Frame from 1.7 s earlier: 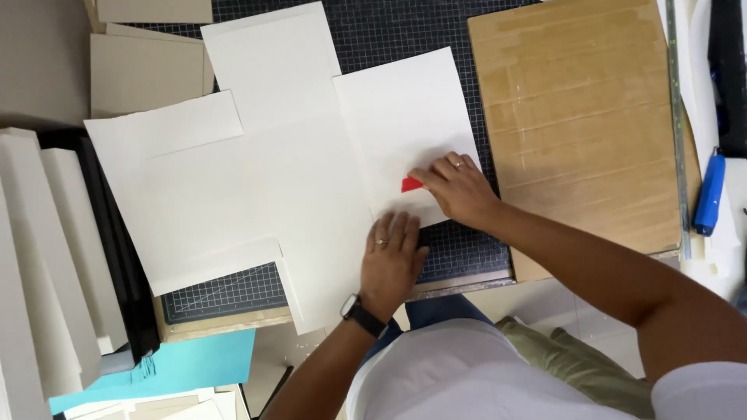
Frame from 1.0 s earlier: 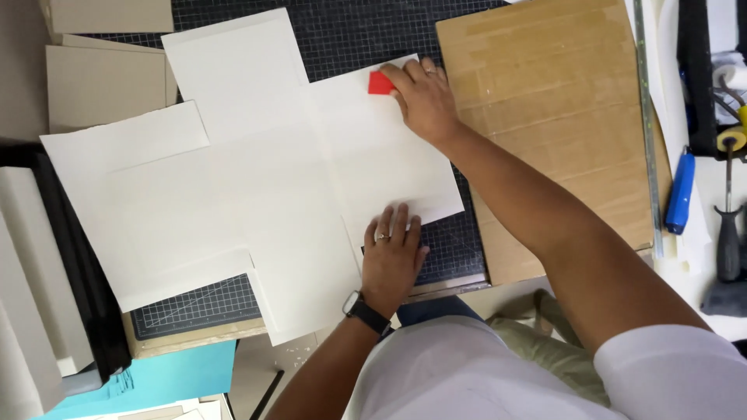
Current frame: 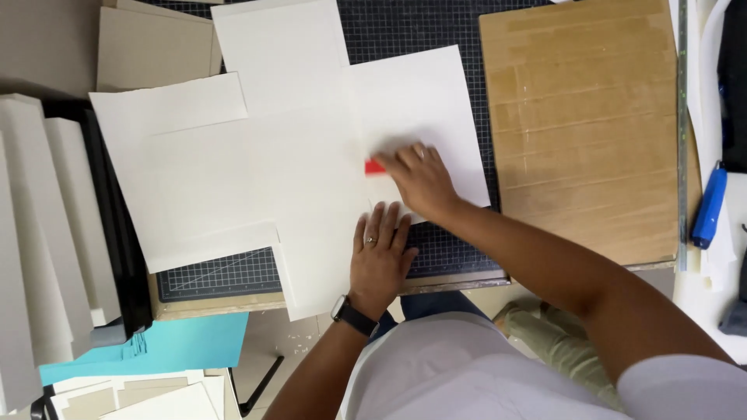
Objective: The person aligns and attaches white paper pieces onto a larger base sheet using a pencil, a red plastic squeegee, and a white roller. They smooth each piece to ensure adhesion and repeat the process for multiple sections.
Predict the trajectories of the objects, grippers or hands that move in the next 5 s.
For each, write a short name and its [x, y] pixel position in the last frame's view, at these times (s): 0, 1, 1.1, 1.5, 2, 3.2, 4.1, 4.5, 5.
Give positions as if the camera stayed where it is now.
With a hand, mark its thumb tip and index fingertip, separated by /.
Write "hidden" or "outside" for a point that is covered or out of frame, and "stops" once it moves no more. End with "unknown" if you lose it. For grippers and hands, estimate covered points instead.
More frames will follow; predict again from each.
red plastic squeegee: [377, 167] [455, 175] [456, 163] [429, 63] [374, 89] [382, 194] [447, 43] [464, 157] [450, 84]
left hand: [417, 250]/[409, 217] [417, 252]/[408, 219] [427, 247]/[417, 215] [440, 245]/[436, 212] [438, 245]/[434, 212] [419, 262]/[416, 227] [433, 219]/[432, 197] [437, 136]/[431, 99] [439, 133]/[429, 97]
right hand: [391, 168]/[377, 154] [465, 177]/[456, 162] [461, 174]/[453, 157] [442, 72]/[434, 51] [387, 103]/[377, 85] [398, 195]/[384, 183] [455, 67]/[459, 40] [456, 168]/[480, 160] [442, 105]/[462, 103]

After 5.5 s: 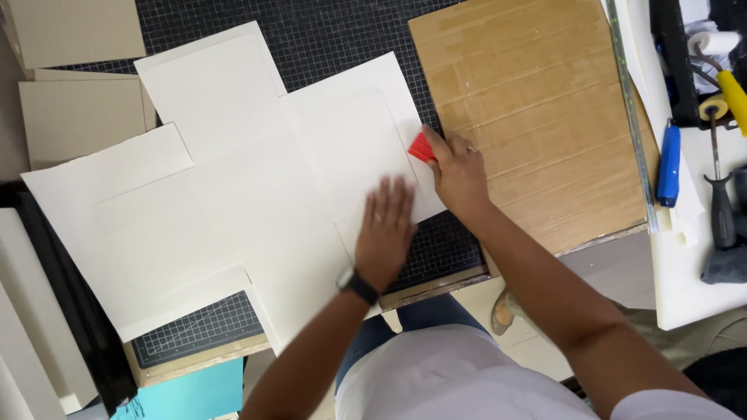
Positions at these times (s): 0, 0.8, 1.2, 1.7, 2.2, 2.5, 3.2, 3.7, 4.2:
red plastic squeegee: [423, 147] [397, 194] [396, 191] [362, 126] [342, 163] [311, 114] [314, 152] [323, 179] [329, 193]
left hand: [419, 222]/[413, 185] [429, 250]/[424, 216] [431, 251]/[423, 216] [431, 253]/[423, 216] [433, 250]/[423, 215] [432, 251]/[422, 217] stops
right hand: [428, 166]/[425, 132] [408, 198]/[392, 186] [409, 183]/[393, 173] [380, 131]/[360, 123] [355, 150]/[337, 145] [333, 122]/[309, 112] [332, 144]/[310, 139] [340, 173]/[323, 170] [348, 194]/[331, 194]

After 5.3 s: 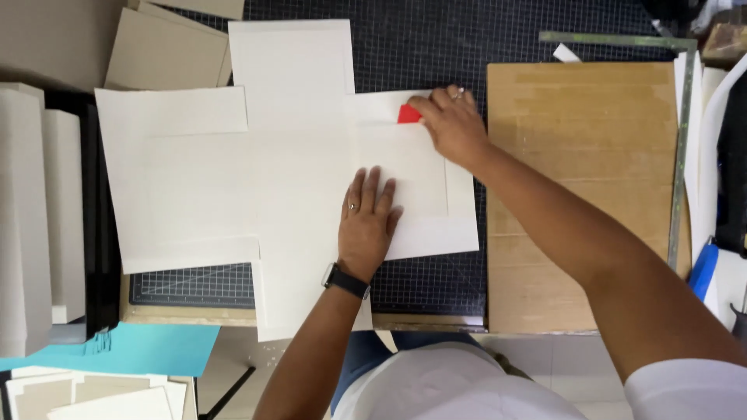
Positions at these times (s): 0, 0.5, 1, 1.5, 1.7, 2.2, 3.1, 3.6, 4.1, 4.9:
red plastic squeegee: [410, 113] [366, 115] [362, 116] [356, 123] [356, 118] [358, 115] [353, 125] [357, 192] [382, 184] [402, 126]
left hand: [400, 207]/[392, 179] [398, 208]/[390, 181] [397, 207]/[390, 180] [396, 208]/[390, 181] [395, 204]/[388, 179] [395, 204]/[388, 179] [393, 280]/[389, 246] [386, 285]/[386, 253] [381, 288]/[383, 257] [373, 293]/[378, 262]
right hand: [418, 118]/[408, 101] [380, 121]/[368, 107] [376, 121]/[363, 107] [372, 124]/[357, 111] [393, 124]/[357, 108] [384, 118]/[359, 107] [366, 143]/[353, 123] [373, 195]/[359, 180] [395, 195]/[396, 183] [416, 153]/[416, 119]

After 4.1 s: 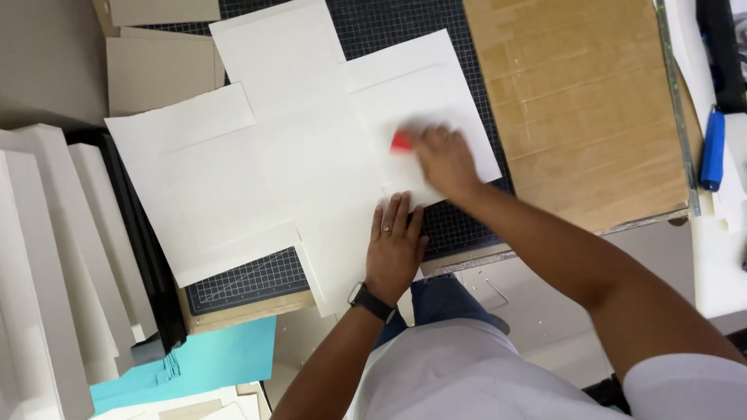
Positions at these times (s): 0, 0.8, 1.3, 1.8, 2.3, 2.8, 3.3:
red plastic squeegee: [403, 141] [406, 82] [454, 94] [447, 67] [468, 127] [438, 155] [384, 145]
left hand: [427, 239]/[422, 209] [422, 243]/[419, 213] [415, 171]/[414, 140] [416, 169]/[415, 141] [425, 195]/[429, 167] [442, 231]/[437, 201] [442, 227]/[436, 202]
right hand: [418, 148]/[415, 137] [425, 105]/[418, 71] [453, 106]/[470, 71] [447, 88]/[465, 54] [469, 148]/[468, 121] [444, 151]/[431, 136] [394, 142]/[380, 128]

